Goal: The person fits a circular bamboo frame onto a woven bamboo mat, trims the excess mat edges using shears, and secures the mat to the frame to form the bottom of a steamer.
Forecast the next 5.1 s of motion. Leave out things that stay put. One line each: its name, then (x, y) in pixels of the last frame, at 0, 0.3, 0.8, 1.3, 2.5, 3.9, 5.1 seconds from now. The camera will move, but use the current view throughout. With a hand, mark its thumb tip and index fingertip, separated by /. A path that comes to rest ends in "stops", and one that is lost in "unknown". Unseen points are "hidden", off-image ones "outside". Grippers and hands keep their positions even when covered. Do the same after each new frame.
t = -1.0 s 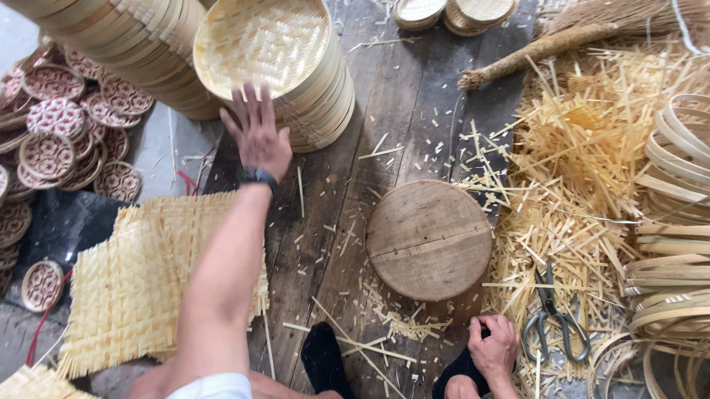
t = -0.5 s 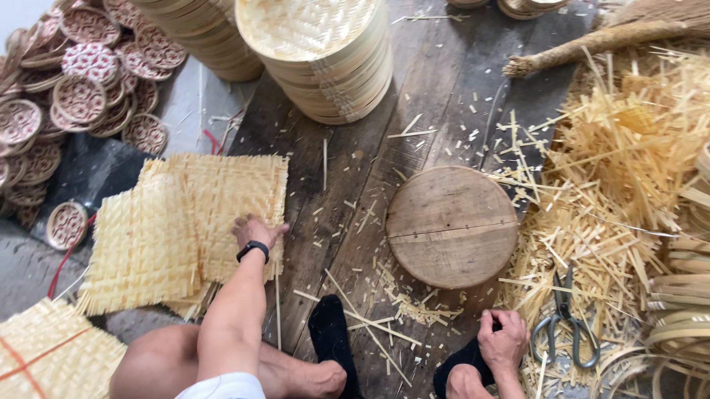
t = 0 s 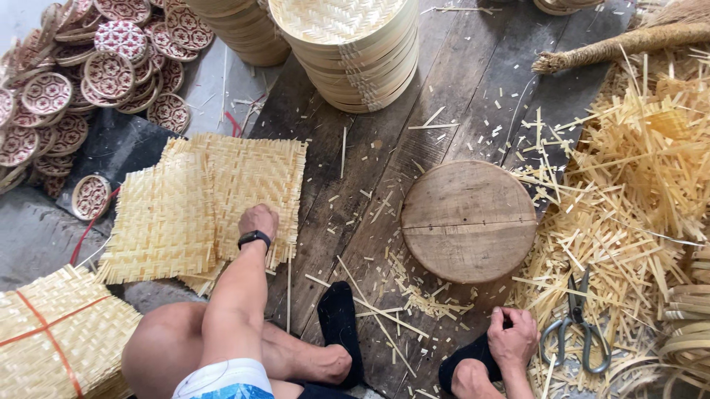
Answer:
square woven bamboo mat: (247, 196) (246, 199) (247, 191) (442, 202) (489, 222) (484, 217) (485, 229)
left hand: (278, 213)/(266, 215) (287, 222)/(268, 219) (270, 208)/(264, 210) (484, 252)/(469, 251) (435, 216)/(430, 218) (457, 269)/(464, 216) (555, 212)/(568, 206)
right hand: (496, 310)/(500, 313) (497, 309)/(501, 313) (497, 306)/(501, 309) (505, 293)/(504, 302) (462, 255)/(477, 227) (584, 290)/(606, 280) outside

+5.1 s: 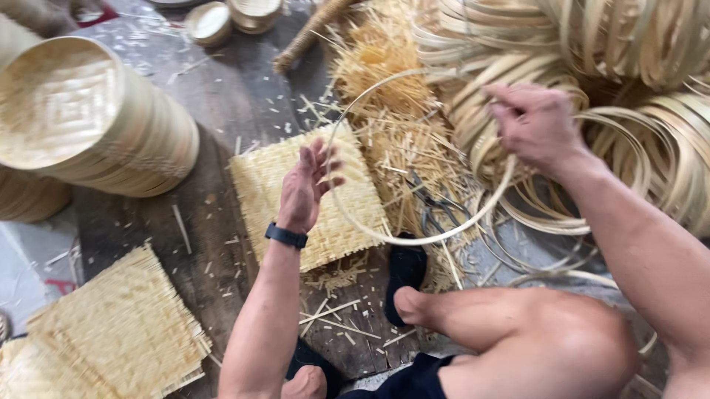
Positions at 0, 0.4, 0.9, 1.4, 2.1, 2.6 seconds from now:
circular bamboo frame: (422, 156) (350, 189) (331, 190) (324, 181) (302, 207) (307, 213)
left hand: (305, 157)/(318, 146) (255, 174)/(269, 190) (238, 187)/(246, 207) (239, 208)/(253, 221) (249, 236)/(241, 227) (255, 242)/(247, 240)
right hand: (495, 106)/(486, 94) (415, 113)/(405, 140) (407, 134)/(396, 151) (404, 146)/(395, 172) (352, 191)/(354, 184) (357, 197)/(358, 191)

